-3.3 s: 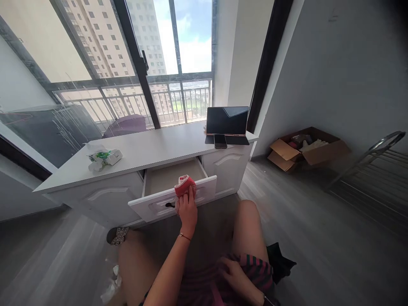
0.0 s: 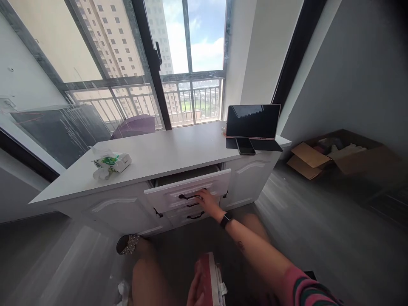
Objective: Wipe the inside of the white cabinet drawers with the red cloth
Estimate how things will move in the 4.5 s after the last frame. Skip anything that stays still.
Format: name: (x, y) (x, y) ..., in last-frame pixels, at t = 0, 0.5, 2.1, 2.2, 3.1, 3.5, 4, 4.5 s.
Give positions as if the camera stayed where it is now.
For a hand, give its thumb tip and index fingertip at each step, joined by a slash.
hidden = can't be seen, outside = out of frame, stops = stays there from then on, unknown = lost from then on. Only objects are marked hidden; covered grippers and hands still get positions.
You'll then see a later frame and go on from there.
red cloth with white trim: (209, 279) (212, 279) (221, 273) (220, 260) (208, 270) (224, 274) (220, 277) (223, 295)
white drawer with black handle: (189, 190) (187, 183) stops
left hand: (150, 223)/(148, 213) (159, 230)/(140, 214) unknown
right hand: (195, 197)/(193, 196) (193, 187)/(191, 183) (225, 284)/(219, 268) (218, 288)/(217, 286) (224, 270)/(214, 275) (231, 253)/(225, 248) (235, 275)/(223, 247) (242, 284)/(234, 272)

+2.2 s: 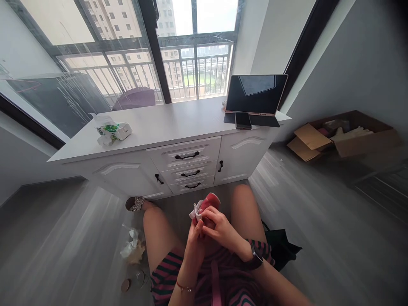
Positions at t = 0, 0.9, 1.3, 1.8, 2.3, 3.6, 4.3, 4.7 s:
red cloth with white trim: (205, 208) (194, 214) (206, 217) (203, 218) (204, 227) (184, 217) (188, 225) (184, 228)
white drawer with black handle: (189, 173) (189, 173) (189, 173) (189, 173) (189, 173) (188, 169) (192, 184) (196, 196)
left hand: (200, 219)/(205, 211) (189, 222)/(185, 218) (187, 215)/(198, 215) (193, 215)/(186, 203) (196, 238)/(193, 236) (185, 218)/(179, 217) (188, 227)/(181, 223) unknown
right hand: (201, 224)/(200, 223) (207, 214)/(199, 218) (214, 203)/(210, 202) (214, 217)/(208, 200) (219, 222)/(214, 215) (194, 179)/(192, 174) (198, 194)/(194, 193) (207, 219)/(200, 204)

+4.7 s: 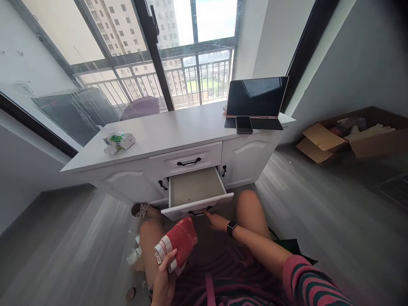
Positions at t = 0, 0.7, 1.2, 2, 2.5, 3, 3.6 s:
red cloth with white trim: (186, 236) (176, 243) (166, 250) (162, 258) (163, 250) (180, 218) (207, 193)
right hand: (211, 226)/(204, 211) (238, 217)/(236, 217) unknown

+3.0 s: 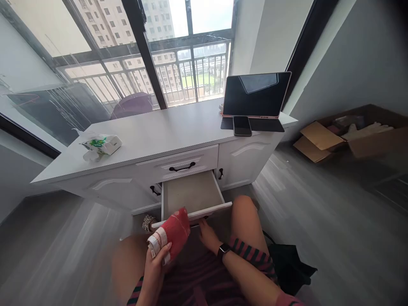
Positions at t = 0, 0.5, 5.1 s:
red cloth with white trim: (171, 235) (202, 200) hidden
left hand: (170, 249)/(161, 240) (202, 194)/(201, 197) unknown
right hand: (202, 234)/(195, 222) (203, 235)/(195, 219) (218, 198)/(216, 197)

